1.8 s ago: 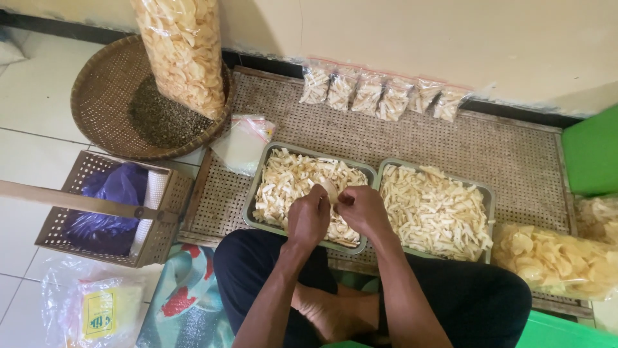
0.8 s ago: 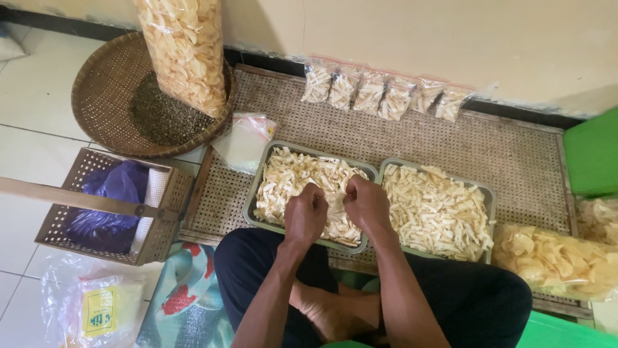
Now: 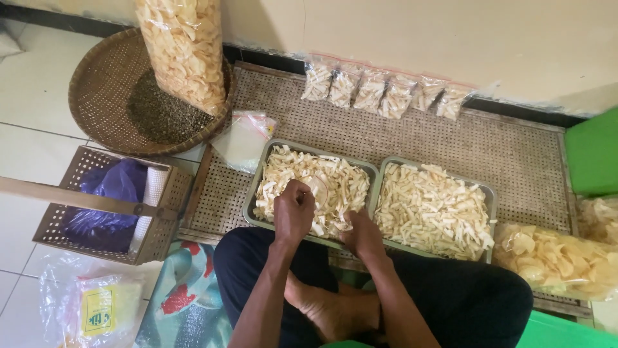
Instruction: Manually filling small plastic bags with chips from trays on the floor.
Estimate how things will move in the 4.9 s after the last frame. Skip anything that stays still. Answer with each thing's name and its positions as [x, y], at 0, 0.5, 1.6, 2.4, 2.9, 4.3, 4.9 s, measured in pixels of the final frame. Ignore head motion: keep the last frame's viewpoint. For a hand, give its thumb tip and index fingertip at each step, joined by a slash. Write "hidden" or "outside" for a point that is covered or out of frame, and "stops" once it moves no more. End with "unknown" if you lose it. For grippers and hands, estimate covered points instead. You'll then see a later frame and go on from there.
small clear zip bag of stick chips: [319, 193] [319, 194] [327, 199] [335, 214] [341, 220] [342, 204] [341, 205]
left hand: [306, 197]/[307, 195] [307, 197]/[309, 195] [320, 203]/[320, 201] [330, 209]/[330, 209] [331, 206]/[334, 205] [338, 213]/[336, 210] [338, 209]/[332, 200]
right hand: [339, 238]/[346, 223] [337, 228]/[344, 222] [335, 210]/[334, 207] [330, 205]/[340, 204] [336, 210]/[336, 209] [363, 195]/[360, 189] [356, 191]/[353, 185]

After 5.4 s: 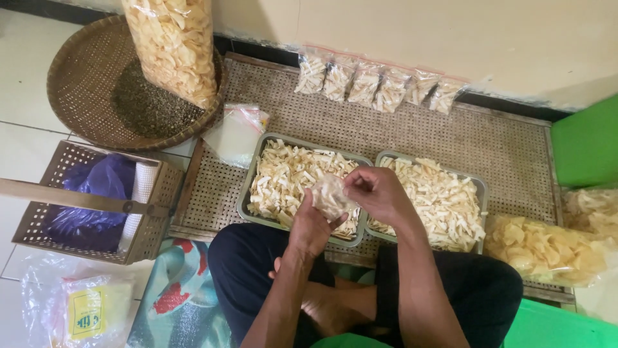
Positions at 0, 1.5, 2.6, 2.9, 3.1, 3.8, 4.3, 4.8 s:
small clear zip bag of stick chips: [331, 196] [311, 186] [331, 195] [334, 197] [335, 199] [326, 196] [330, 203] [326, 202]
pale stick chip: hidden [341, 210] [349, 191] hidden hidden hidden hidden hidden
left hand: [303, 187]/[331, 185] [291, 179]/[297, 174] [319, 200]/[316, 189] [325, 209]/[321, 193] [329, 214]/[326, 195] [324, 210]/[322, 195] [318, 191]/[324, 190] [317, 189]/[327, 193]
right hand: [346, 190]/[343, 188] [340, 216]/[347, 213] [352, 196]/[349, 188] [354, 197]/[347, 188] [355, 200]/[344, 195] [340, 200]/[335, 199] [343, 210]/[331, 189] [350, 200]/[335, 189]

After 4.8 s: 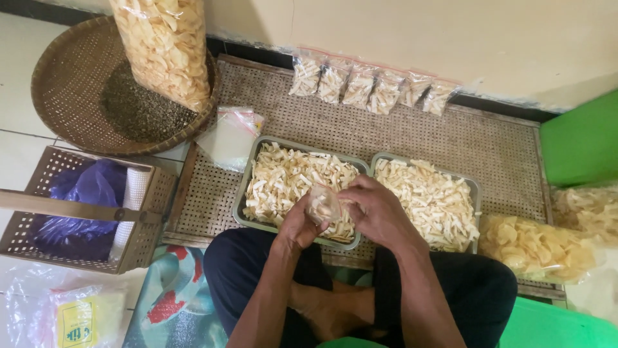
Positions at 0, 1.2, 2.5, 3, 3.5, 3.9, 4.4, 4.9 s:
pale stick chip: hidden hidden hidden [364, 195] [338, 205] hidden hidden hidden
left hand: [313, 192]/[324, 196] [317, 195]/[320, 198] [303, 191]/[305, 193] [308, 192]/[305, 197] [307, 195]/[305, 199] [313, 206]/[305, 200] [325, 217]/[322, 197] [306, 197]/[311, 188]
right hand: [348, 204]/[333, 193] [352, 207]/[350, 198] [334, 214]/[331, 205] [352, 199]/[354, 193] [347, 207]/[342, 200] [335, 205]/[341, 200] [338, 209]/[334, 201] [341, 209]/[337, 208]

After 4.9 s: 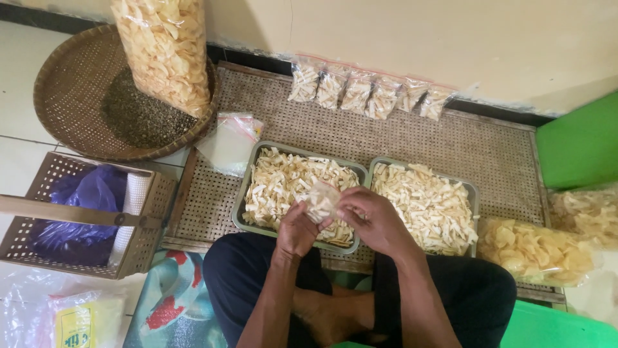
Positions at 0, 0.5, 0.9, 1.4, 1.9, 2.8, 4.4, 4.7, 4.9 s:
small clear zip bag of stick chips: [322, 202] [313, 200] [315, 200] [322, 201] [325, 204] [324, 210] [350, 188] [355, 189] [344, 182]
pale stick chip: hidden hidden hidden [362, 192] [337, 209] hidden hidden hidden hidden
right hand: [340, 212]/[336, 210] [334, 226]/[342, 207] [344, 217]/[344, 213] [369, 196]/[373, 190] [344, 211]/[341, 204] [331, 205]/[330, 204] [356, 191]/[361, 195] [356, 190]/[361, 195] [349, 195]/[350, 196]

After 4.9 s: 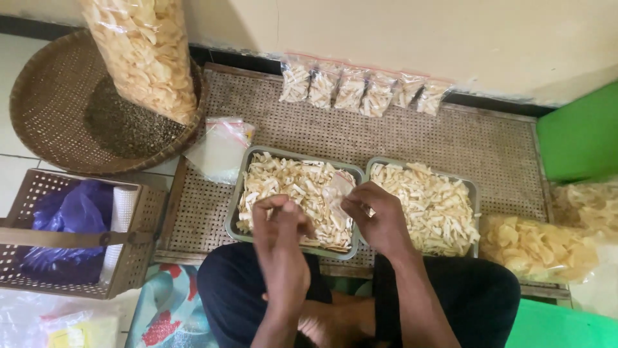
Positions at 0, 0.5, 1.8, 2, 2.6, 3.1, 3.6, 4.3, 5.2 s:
small clear zip bag of stick chips: [337, 191] [322, 219] [304, 209] [306, 209] [308, 210] [319, 215] [319, 215] [313, 205] [314, 202]
left hand: [292, 212]/[287, 209] [314, 204]/[319, 206] [290, 198]/[290, 196] [291, 199]/[292, 196] [298, 203]/[297, 200] [309, 218]/[306, 207] [306, 211]/[302, 210] [302, 211]/[300, 210] [302, 211]/[304, 202]
right hand: [343, 206]/[344, 207] [333, 225]/[339, 223] [334, 226]/[336, 221] [338, 221]/[339, 218] [325, 210]/[326, 207] [336, 209]/[329, 207] [336, 220]/[331, 224] [347, 201]/[347, 200] [340, 209]/[343, 203]

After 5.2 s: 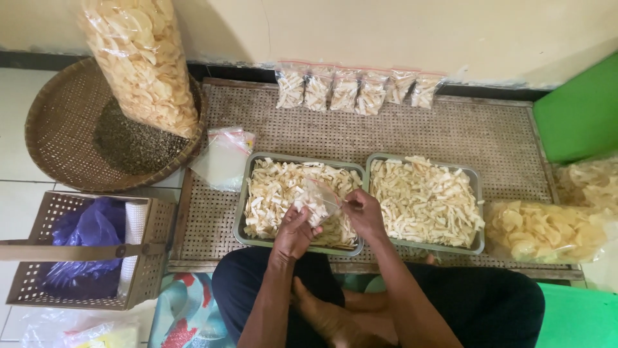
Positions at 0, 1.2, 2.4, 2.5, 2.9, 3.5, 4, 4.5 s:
small clear zip bag of stick chips: [317, 201] [328, 197] [354, 198] [355, 199] [358, 200] [356, 211] [359, 205] [354, 208]
pale stick chip: [345, 202] [368, 198] hidden hidden hidden hidden hidden hidden
left hand: [305, 211]/[306, 202] [315, 208]/[312, 198] [333, 204]/[336, 198] [334, 202]/[338, 197] [337, 204]/[346, 205] [335, 207]/[347, 209] [351, 213]/[347, 230] [347, 220]/[338, 224]
right hand: [342, 206]/[344, 200] [374, 191]/[364, 190] [377, 196]/[374, 198] [374, 192]/[369, 192] [369, 207]/[365, 195] [374, 210]/[364, 193] [379, 199]/[373, 200] [378, 202]/[374, 203]

